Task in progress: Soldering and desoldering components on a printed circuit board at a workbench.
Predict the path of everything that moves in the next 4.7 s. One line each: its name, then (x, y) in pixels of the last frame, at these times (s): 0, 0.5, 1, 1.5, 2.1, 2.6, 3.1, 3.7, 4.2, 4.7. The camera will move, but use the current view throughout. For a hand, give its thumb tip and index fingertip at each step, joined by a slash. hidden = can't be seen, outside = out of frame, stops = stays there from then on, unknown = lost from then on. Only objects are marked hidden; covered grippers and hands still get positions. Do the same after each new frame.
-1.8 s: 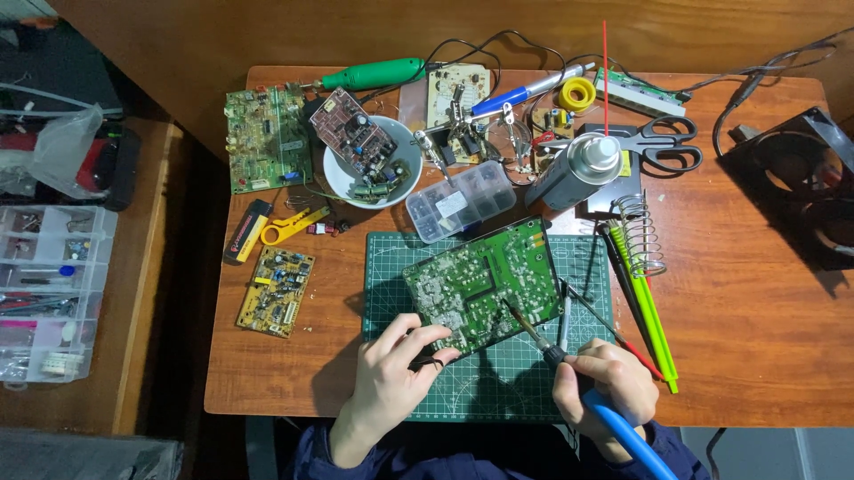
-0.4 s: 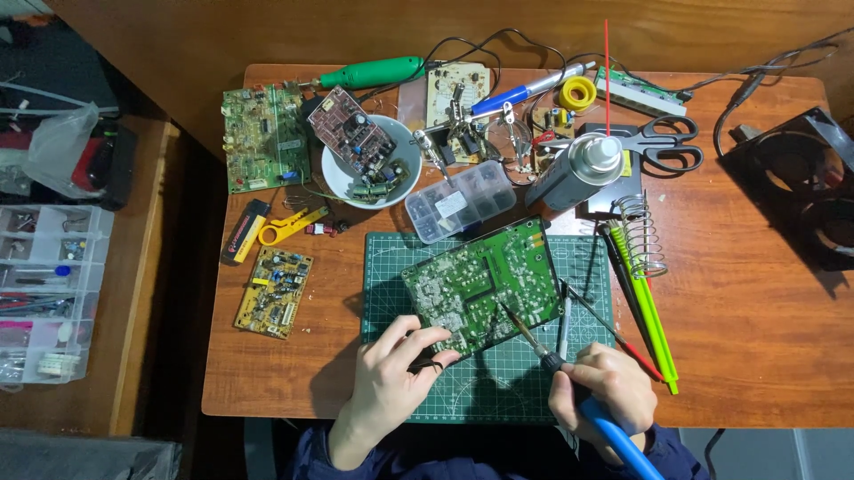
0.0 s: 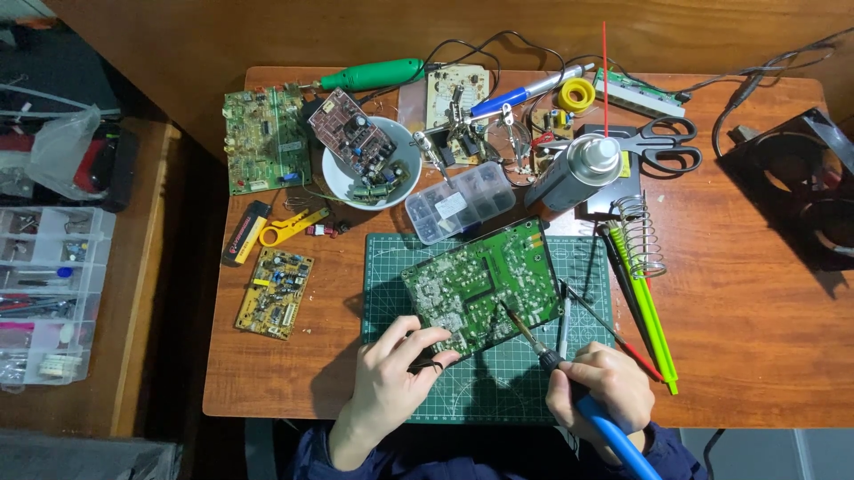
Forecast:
blue soldering iron: (588, 405) (588, 407) (587, 405) (616, 397) (604, 399) stops
right hand: (552, 366)/(561, 374) (552, 370)/(562, 375) (555, 368)/(562, 374) (589, 359)/(594, 363) (571, 360)/(577, 364) (571, 363)/(579, 368) (571, 363)/(577, 369) (569, 360)/(575, 366) stops

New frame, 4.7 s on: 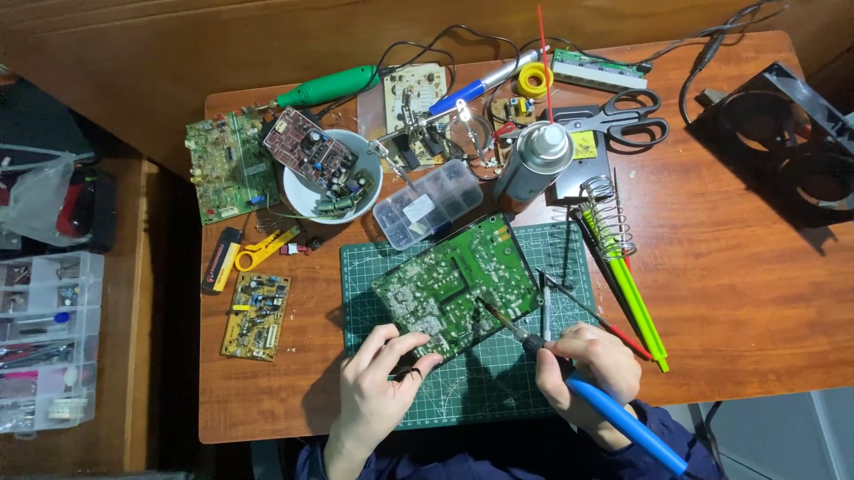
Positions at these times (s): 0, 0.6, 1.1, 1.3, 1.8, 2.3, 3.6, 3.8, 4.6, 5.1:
blue soldering iron: (582, 388) (587, 385) (596, 379) stops
right hand: (540, 348)/(550, 354) (551, 346)/(558, 355) (559, 342)/(568, 356) (561, 340)/(569, 356) (563, 342)/(572, 357) (558, 343)/(568, 357) (560, 349)/(566, 359) (558, 343)/(566, 355) stops

